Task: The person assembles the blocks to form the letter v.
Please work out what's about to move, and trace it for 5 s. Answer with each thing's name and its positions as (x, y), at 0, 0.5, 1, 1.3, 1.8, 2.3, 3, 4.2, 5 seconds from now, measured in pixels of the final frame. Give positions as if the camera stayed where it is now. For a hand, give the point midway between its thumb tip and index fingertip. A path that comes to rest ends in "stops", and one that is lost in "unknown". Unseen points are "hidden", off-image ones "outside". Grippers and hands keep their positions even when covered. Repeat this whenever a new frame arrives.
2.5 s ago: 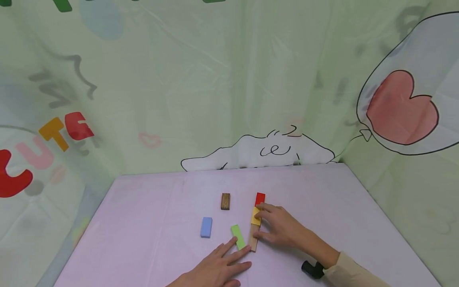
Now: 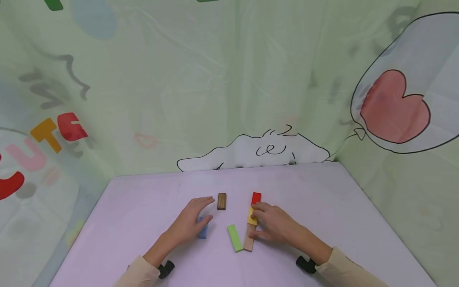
dark brown wooden block: (222, 201) (222, 201) (222, 201) (222, 201) (222, 201) (222, 201) (221, 203) (221, 208) (226, 216)
left hand: (224, 208) (219, 199) (225, 199) (228, 200) (229, 200) (231, 201) (230, 203) (230, 210) (235, 217)

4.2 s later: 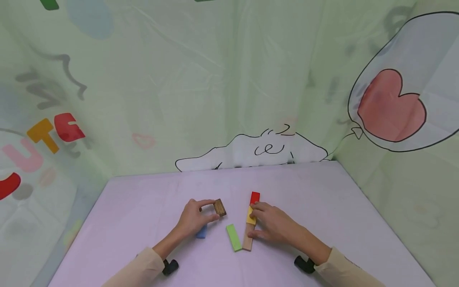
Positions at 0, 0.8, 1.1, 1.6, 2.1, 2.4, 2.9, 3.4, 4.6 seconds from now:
dark brown wooden block: (219, 208) (225, 216) stops
left hand: (228, 209) (233, 217) (235, 217) (236, 218) (235, 218) (235, 218) (235, 218) (235, 218) (215, 225)

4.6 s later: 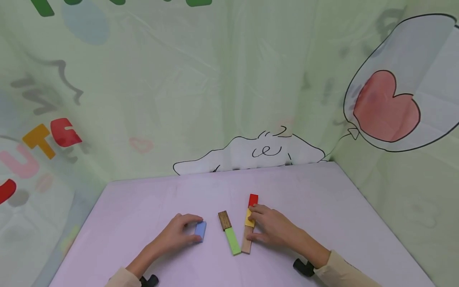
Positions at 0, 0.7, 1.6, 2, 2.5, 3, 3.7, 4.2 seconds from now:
light blue block: (200, 231) (200, 231) (200, 230) (199, 226) (201, 220) (203, 214) (207, 209) (211, 206)
left hand: (214, 229) (209, 231) (210, 229) (209, 226) (210, 220) (211, 215) (216, 210) (220, 207)

